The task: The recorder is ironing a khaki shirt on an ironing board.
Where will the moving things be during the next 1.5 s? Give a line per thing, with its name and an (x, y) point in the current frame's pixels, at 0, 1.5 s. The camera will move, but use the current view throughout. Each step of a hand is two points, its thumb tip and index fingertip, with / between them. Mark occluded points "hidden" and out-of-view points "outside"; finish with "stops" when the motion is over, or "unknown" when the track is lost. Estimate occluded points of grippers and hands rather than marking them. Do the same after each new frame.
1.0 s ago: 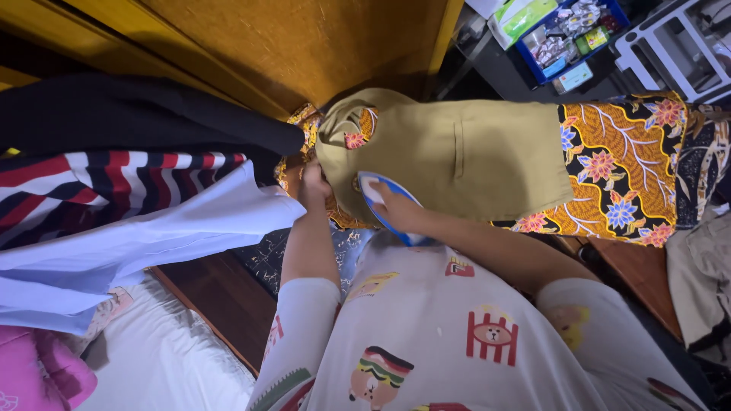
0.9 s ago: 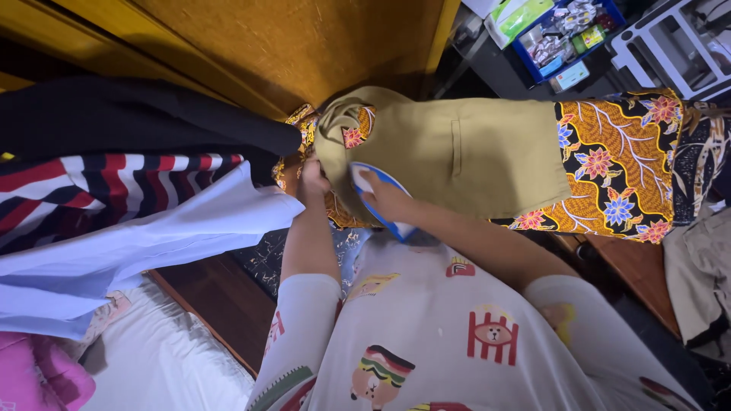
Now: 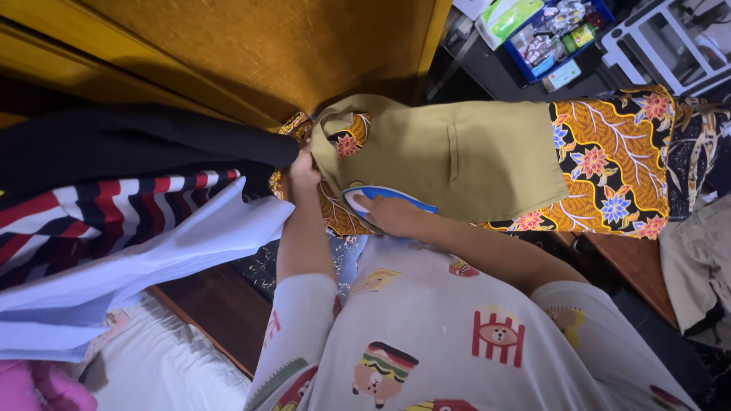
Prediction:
blue and white iron: (386, 208) (353, 176)
left hand: (313, 138)/(319, 138) (292, 199)/(283, 195)
right hand: (366, 219)/(355, 198) (331, 170)/(324, 153)

